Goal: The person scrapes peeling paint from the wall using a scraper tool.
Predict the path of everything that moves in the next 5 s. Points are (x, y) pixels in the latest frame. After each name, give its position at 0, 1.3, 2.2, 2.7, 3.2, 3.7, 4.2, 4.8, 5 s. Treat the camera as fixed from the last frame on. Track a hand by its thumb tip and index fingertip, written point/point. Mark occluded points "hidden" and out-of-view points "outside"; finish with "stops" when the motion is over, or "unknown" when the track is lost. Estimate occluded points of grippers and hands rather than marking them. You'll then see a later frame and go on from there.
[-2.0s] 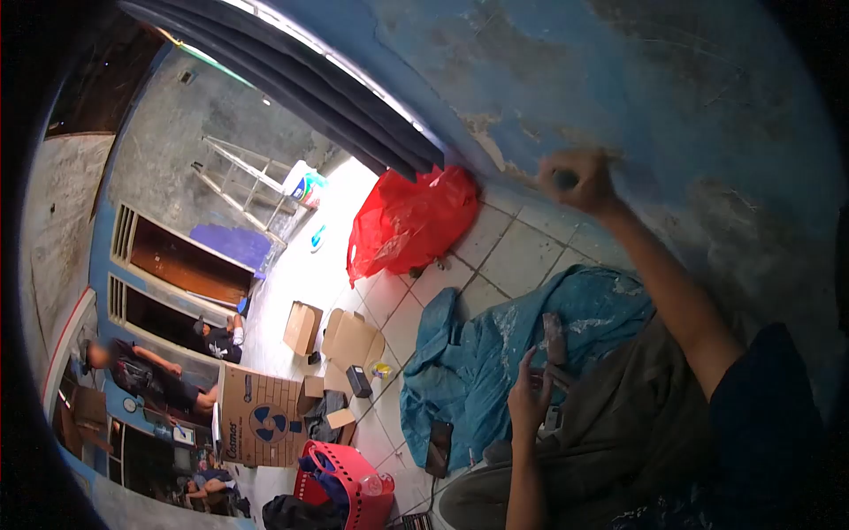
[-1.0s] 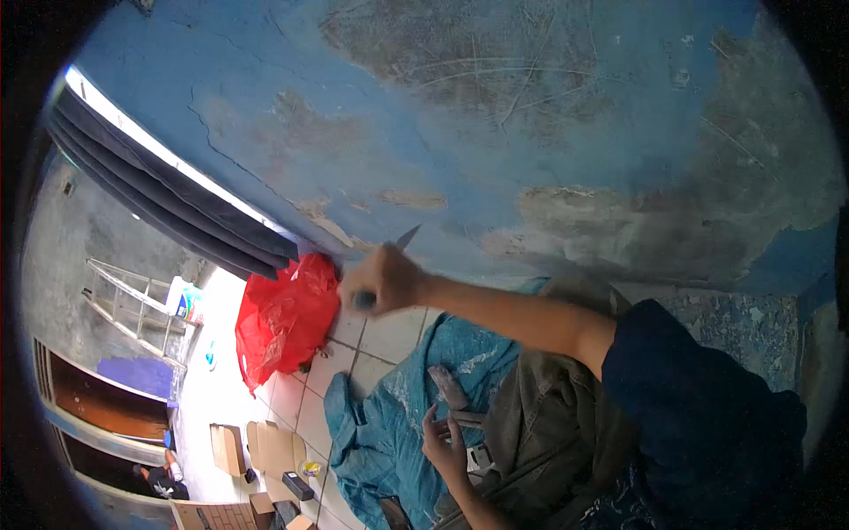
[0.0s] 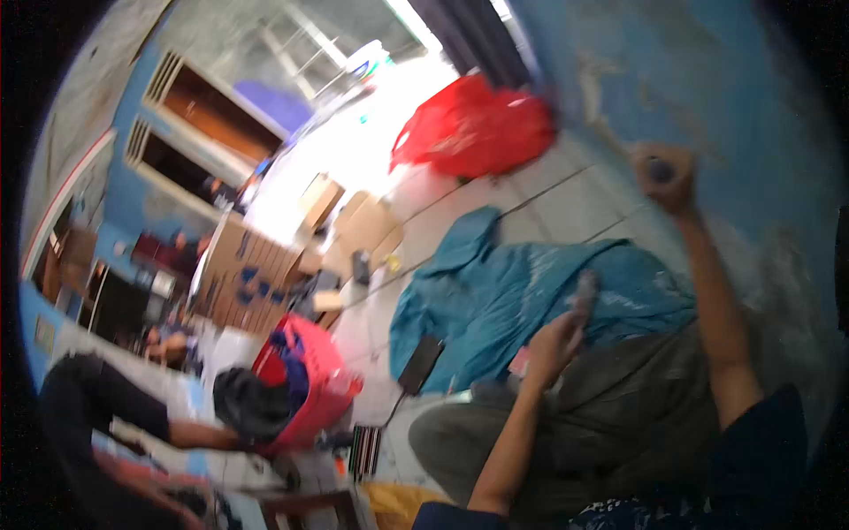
metal scraper with dark green handle: (661, 171) (701, 142) (693, 151) (646, 174) (686, 153) (696, 160) (712, 159) (707, 159) (690, 165)
left hand: (578, 328)/(578, 315) (580, 330)/(580, 322) (582, 329)/(582, 319) (582, 329)/(584, 319) (590, 332)/(592, 325) (587, 334)/(591, 327) stops
right hand: (632, 157)/(642, 155) (684, 126)/(686, 128) (670, 130)/(671, 138) (632, 158)/(650, 180) (667, 143)/(668, 154) (663, 144)/(672, 155) (675, 142)/(681, 148) (680, 145)/(684, 150) (660, 160)/(664, 158)

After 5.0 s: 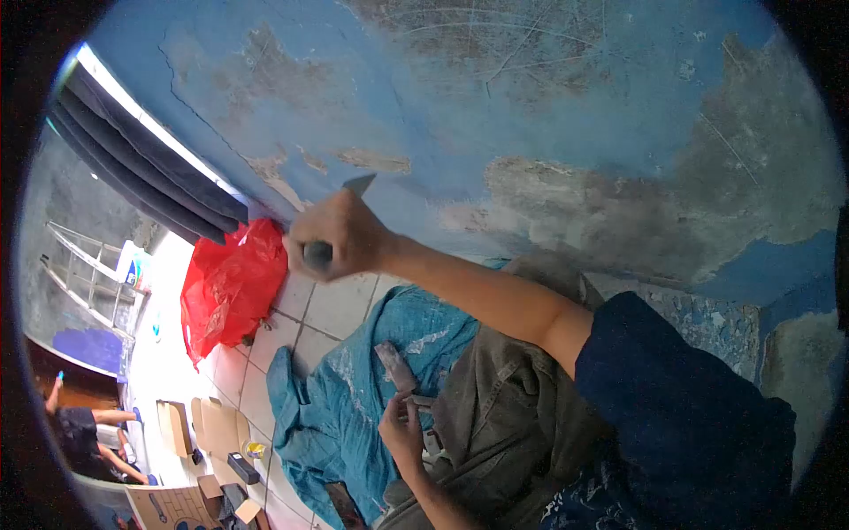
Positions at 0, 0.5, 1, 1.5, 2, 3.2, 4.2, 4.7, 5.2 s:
metal scraper with dark green handle: (334, 228) (334, 241) (323, 220) (331, 222) (325, 233) (339, 206) (319, 240) (326, 223) (335, 212)
right hand: (301, 255)/(305, 248) (294, 256)/(309, 253) (300, 244)/(308, 240) (297, 236)/(307, 230) (288, 252)/(306, 251) (302, 224)/(312, 223) (291, 254)/(298, 250) (295, 240)/(302, 235) (290, 234)/(307, 230)

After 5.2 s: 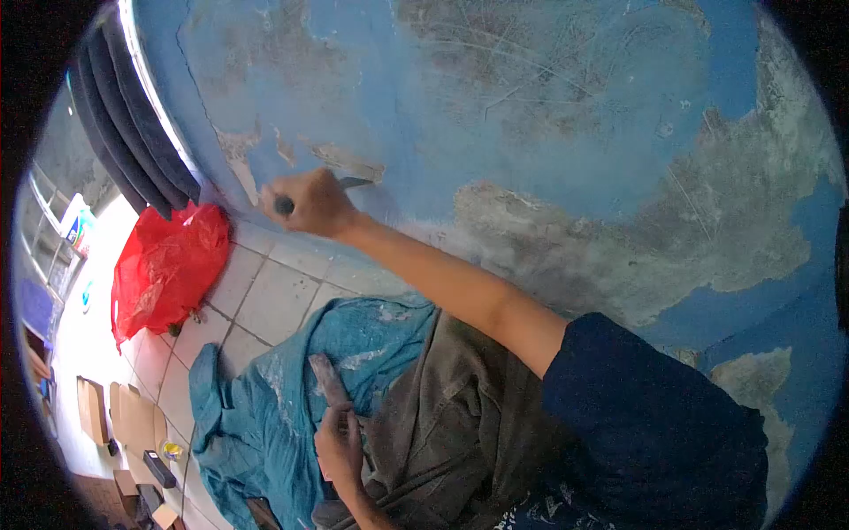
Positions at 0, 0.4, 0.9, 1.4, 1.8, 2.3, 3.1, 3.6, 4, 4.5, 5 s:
metal scraper with dark green handle: (312, 196) (297, 203) (306, 195) (306, 191) (305, 203) (307, 207) (294, 222) (309, 205) (319, 187) (304, 220) (340, 173)
right hand: (260, 208)/(278, 209) (253, 202)/(274, 207) (267, 197)/(276, 195) (258, 189)/(277, 197) (264, 217)/(270, 211) (262, 221)/(263, 215) (259, 244)/(262, 233) (270, 228)/(281, 218) (292, 204)/(307, 202) (272, 237)/(282, 230) (309, 180)/(313, 180)

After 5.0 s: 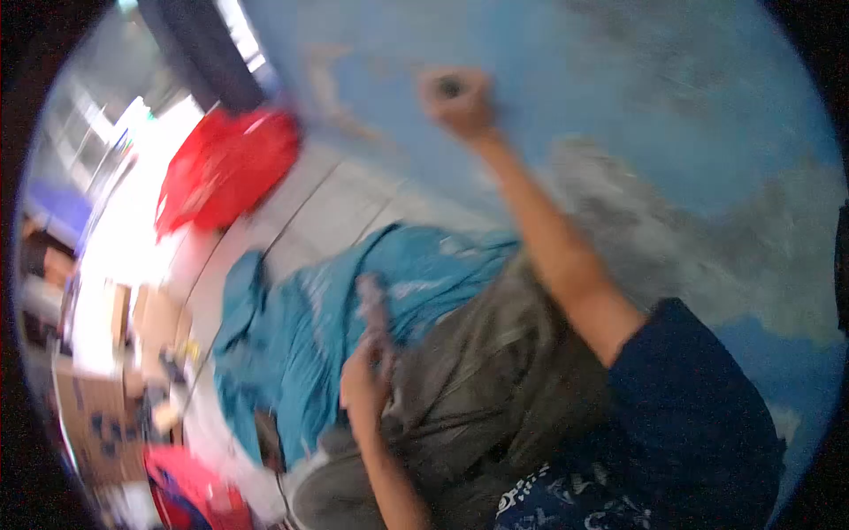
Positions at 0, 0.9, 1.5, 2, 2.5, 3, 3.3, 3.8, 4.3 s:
metal scraper with dark green handle: (451, 87) (451, 107) (423, 101) (446, 86) (431, 104) (420, 103) (412, 113) (434, 106) (446, 96)
left hand: (383, 353)/(377, 345) (387, 352)/(383, 341) (386, 352)/(384, 341) (389, 349)/(387, 339) (382, 351)/(380, 340) (394, 345)/(394, 339) stops
right hand: (416, 87)/(420, 88) (419, 77)/(429, 87) (395, 90)/(406, 96) (408, 66)/(418, 72) (373, 103)/(387, 107) (369, 124)/(375, 113) (367, 126)/(372, 122) (381, 112)/(392, 108) (395, 108)/(402, 102)

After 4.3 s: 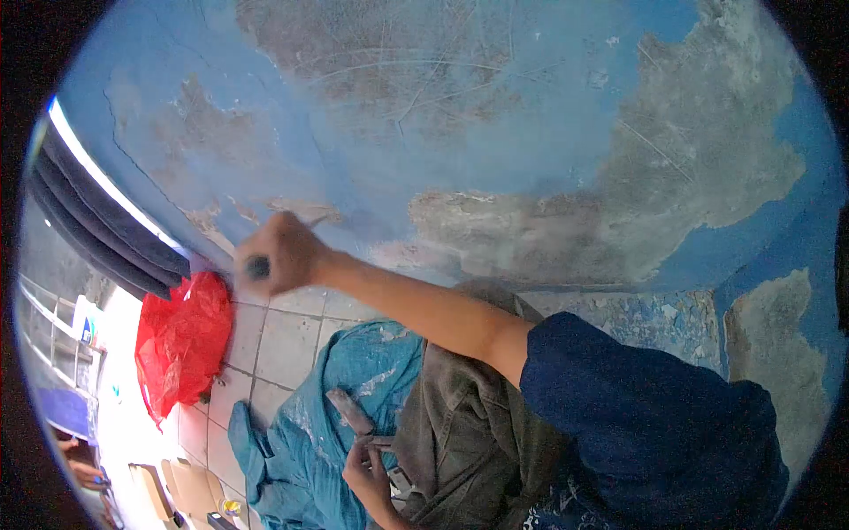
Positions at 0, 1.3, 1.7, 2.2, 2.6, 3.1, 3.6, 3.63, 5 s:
metal scraper with dark green handle: (277, 252) (266, 270) (262, 262) (285, 261) (263, 278) (275, 271) (263, 274) (276, 257) (265, 276)
right hand: (246, 287)/(250, 277) (239, 297)/(247, 290) (237, 284)/(240, 276) (250, 287)/(251, 279) (239, 295)/(236, 289) (247, 299)/(244, 292) (233, 306)/(231, 299) (234, 300)/(233, 295) (233, 311)/(231, 302)

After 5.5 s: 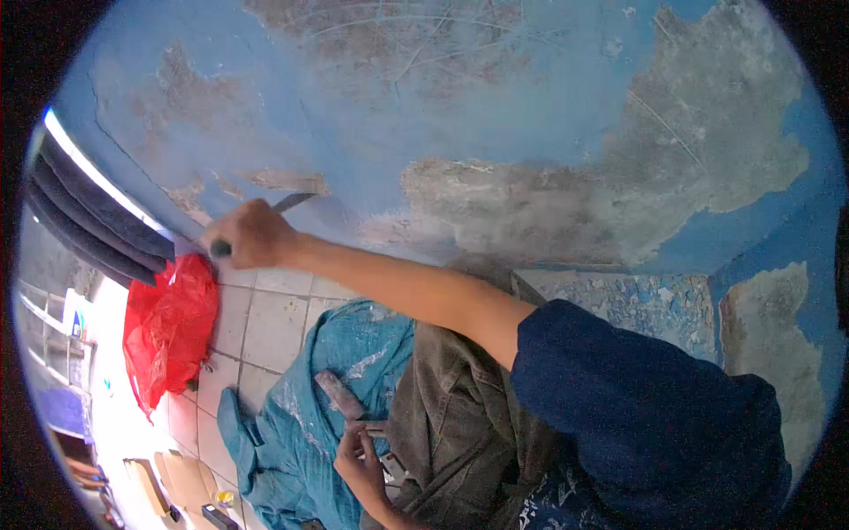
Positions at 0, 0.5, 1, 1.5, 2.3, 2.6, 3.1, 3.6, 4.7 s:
metal scraper with dark green handle: (255, 225) (236, 234) (243, 253) (259, 225) (239, 282) (242, 269) (271, 241) (249, 254) (243, 253)
right hand: (213, 262)/(213, 250) (198, 269)/(196, 258) (213, 286)/(205, 277) (220, 264)/(222, 248) (215, 326)/(219, 311) (214, 305)/(215, 294) (244, 275)/(244, 265) (222, 295)/(230, 279) (236, 275)/(246, 260)

